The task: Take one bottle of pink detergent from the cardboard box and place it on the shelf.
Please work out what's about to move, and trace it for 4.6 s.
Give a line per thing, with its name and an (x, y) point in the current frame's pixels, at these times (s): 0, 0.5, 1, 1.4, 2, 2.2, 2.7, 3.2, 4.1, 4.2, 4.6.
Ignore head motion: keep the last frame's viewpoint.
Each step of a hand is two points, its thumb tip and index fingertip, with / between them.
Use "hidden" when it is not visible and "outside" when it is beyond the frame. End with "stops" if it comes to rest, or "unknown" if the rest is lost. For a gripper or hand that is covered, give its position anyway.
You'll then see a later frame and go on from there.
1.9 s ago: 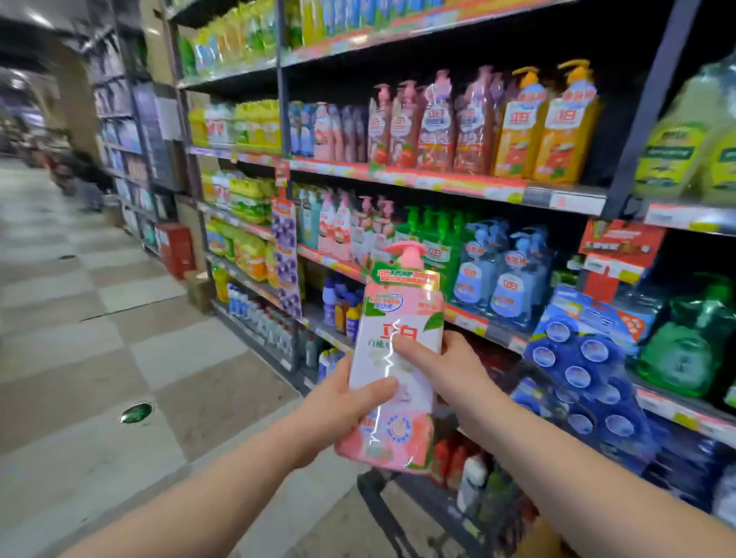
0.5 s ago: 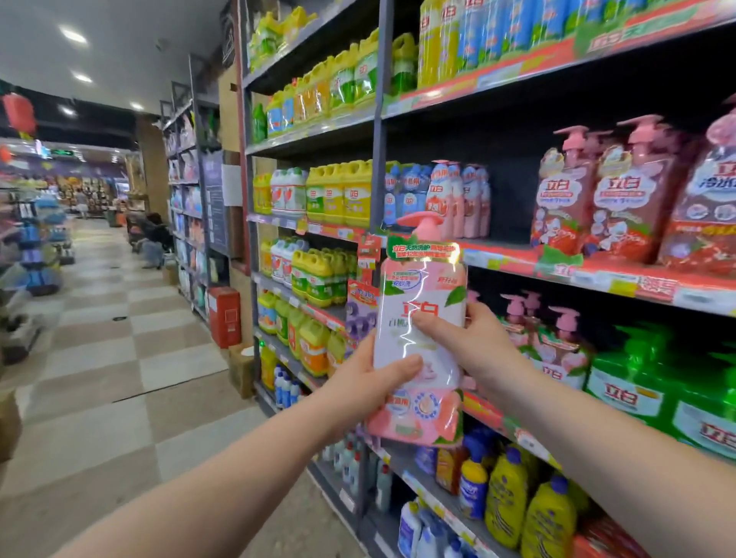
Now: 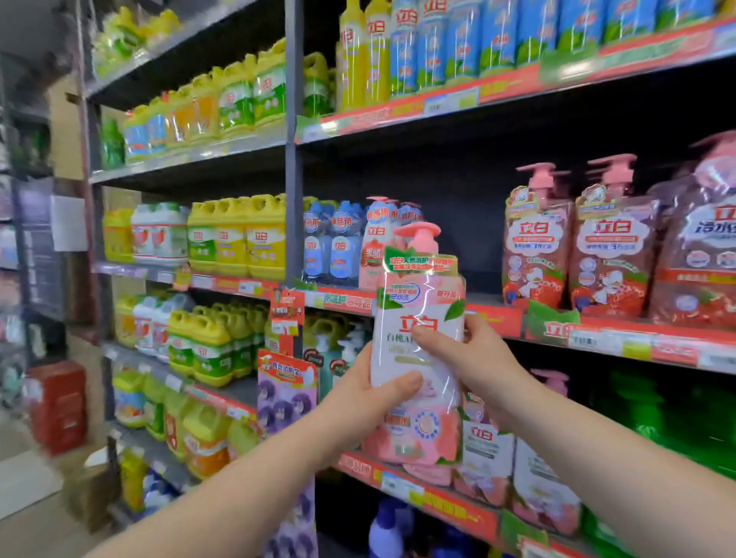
pink detergent pump bottle: (417, 357) (431, 251) (444, 242) (444, 246) (449, 247) (450, 247) (449, 247) (433, 243) (433, 243) (433, 243) hidden
left hand: (416, 375)/(409, 345) (429, 269)/(426, 250) (442, 260)/(440, 245) (430, 259)/(428, 226) (398, 249)/(390, 217) (398, 249)/(390, 219) (397, 248)/(389, 220) (406, 250)/(396, 213) (522, 455)/(530, 405) outside/(621, 495) unknown
right hand: (409, 333)/(423, 323) (424, 238)/(443, 233) (437, 234)/(458, 225) (438, 263)/(454, 241) (439, 265)/(461, 251) (439, 263)/(464, 251) (439, 264)/(462, 253) (437, 262)/(448, 234) (581, 467)/(626, 408) outside unknown

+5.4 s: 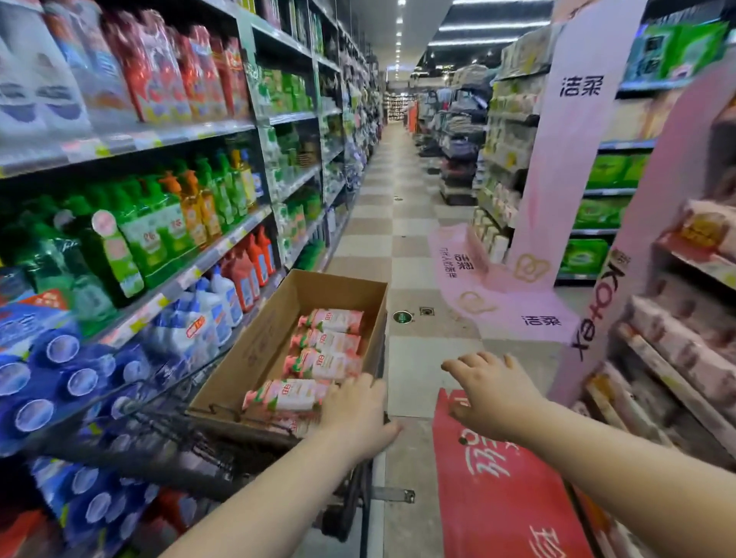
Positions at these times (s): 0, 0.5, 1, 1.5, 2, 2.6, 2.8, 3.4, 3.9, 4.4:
pink detergent pump bottle: (324, 366) (324, 366) (324, 366) (324, 366) (331, 365) (331, 368) (324, 352) (293, 306) (293, 301) (342, 406)
left hand: (402, 419)/(379, 392) (419, 347)/(396, 335) (364, 348)/(345, 344) (329, 353)/(310, 354) (336, 359)/(323, 371) (337, 358)/(319, 374) (332, 344)/(312, 356) (304, 302)/(281, 305) (305, 294)/(280, 301) (362, 379)/(334, 397)
right hand: (445, 401)/(440, 359) (444, 321)/(433, 298) (391, 317)/(378, 303) (347, 317)/(336, 311) (325, 356)/(315, 351) (320, 365)/(317, 366) (313, 346)/(310, 347) (283, 295)/(279, 295) (286, 284)/(280, 286) (337, 385)/(312, 406)

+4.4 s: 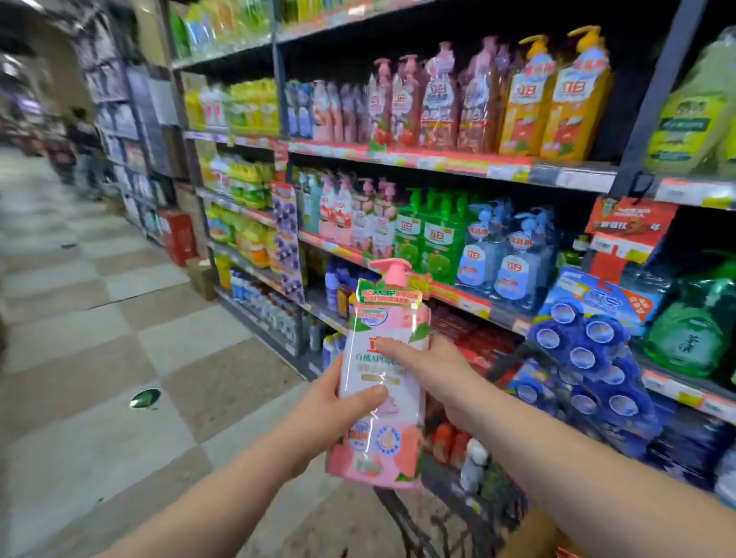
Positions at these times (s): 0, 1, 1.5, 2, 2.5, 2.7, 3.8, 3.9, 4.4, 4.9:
pink detergent pump bottle: (382, 382) (218, 233) (248, 200) (264, 159) (302, 118) (322, 107) (372, 116) (373, 116) (385, 117) (390, 117)
left hand: (387, 392)/(380, 360) (219, 235)/(218, 221) (250, 204)/(250, 191) (266, 163)/(267, 151) (305, 124)/(306, 112) (325, 114)/(326, 104) (331, 100)/(331, 85) stops
right hand: (375, 345)/(377, 341) (210, 210)/(217, 214) (245, 184)/(248, 187) (265, 147)/(269, 149) (303, 107)/(308, 109) (320, 96)/(328, 95) (366, 116)/(386, 104) (369, 117)/(382, 106) (377, 121)/(397, 109) (382, 125)/(402, 115)

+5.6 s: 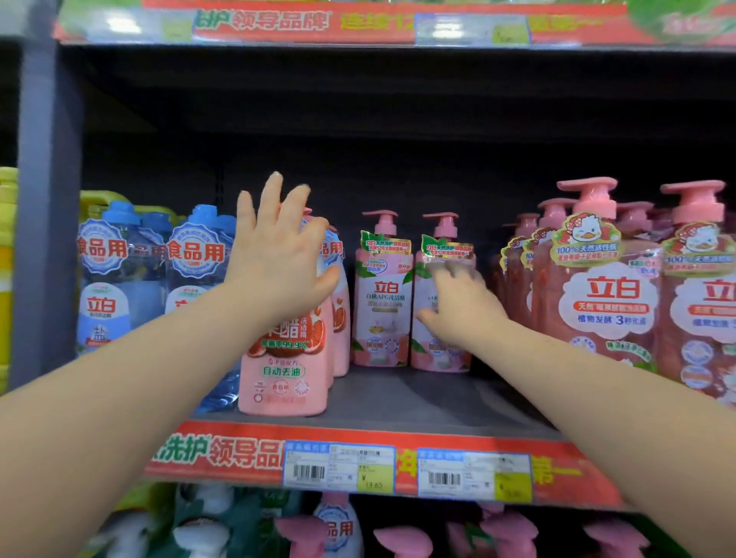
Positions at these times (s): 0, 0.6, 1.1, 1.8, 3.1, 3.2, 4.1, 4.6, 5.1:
left hand: (333, 262)/(318, 217) (422, 423)/(398, 361) outside unknown
right hand: (416, 308)/(430, 260) (470, 375)/(462, 318) outside unknown

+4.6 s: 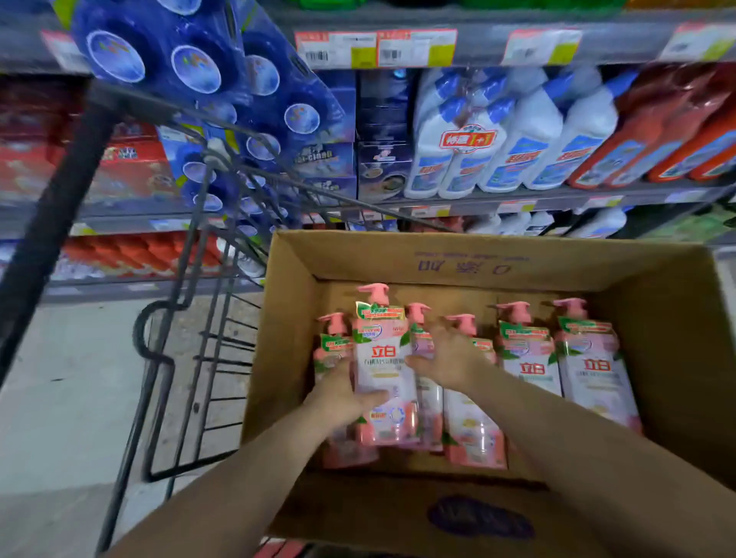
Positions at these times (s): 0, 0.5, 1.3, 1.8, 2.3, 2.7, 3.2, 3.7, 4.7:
pink detergent pump bottle: (384, 373) (384, 373) (404, 364) (399, 390) hidden hidden hidden hidden hidden
left hand: (386, 400)/(379, 372) (402, 406)/(379, 386) (427, 406)/(387, 366) (462, 470)/(398, 416) unknown
right hand: (405, 356)/(425, 323) (372, 345)/(383, 332) (391, 328)/(412, 296) (359, 348)/(377, 265) unknown

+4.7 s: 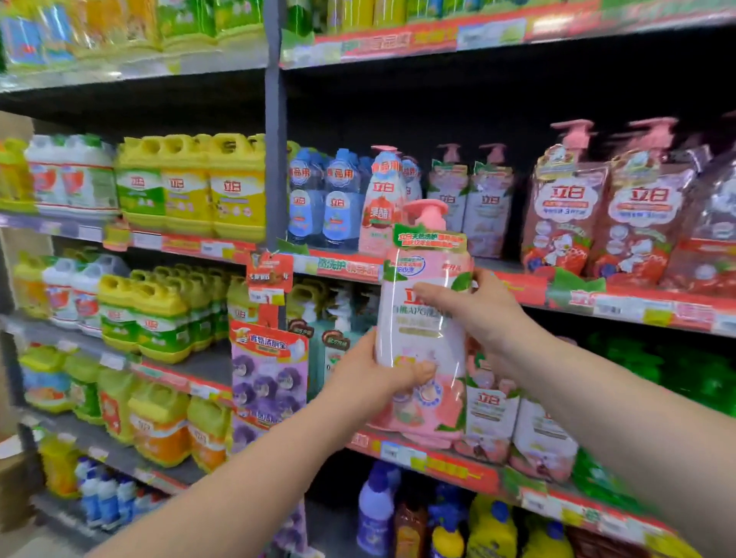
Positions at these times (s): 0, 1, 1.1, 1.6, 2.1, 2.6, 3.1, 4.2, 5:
pink detergent pump bottle: (422, 334) (455, 197) (454, 203) (447, 210) (442, 208) (442, 208) (433, 205) hidden hidden
left hand: (434, 370)/(419, 341) (430, 188)/(418, 157) (416, 182)/(407, 150) (402, 206)/(400, 183) (403, 204)/(399, 184) (402, 203)/(400, 181) (411, 204)/(405, 165) outside unknown
right hand: (409, 290)/(434, 275) (446, 176)/(472, 158) (445, 184)/(472, 166) (442, 227)/(463, 202) (436, 224)/(454, 205) (435, 224)/(456, 209) (443, 225)/(461, 201) outside unknown

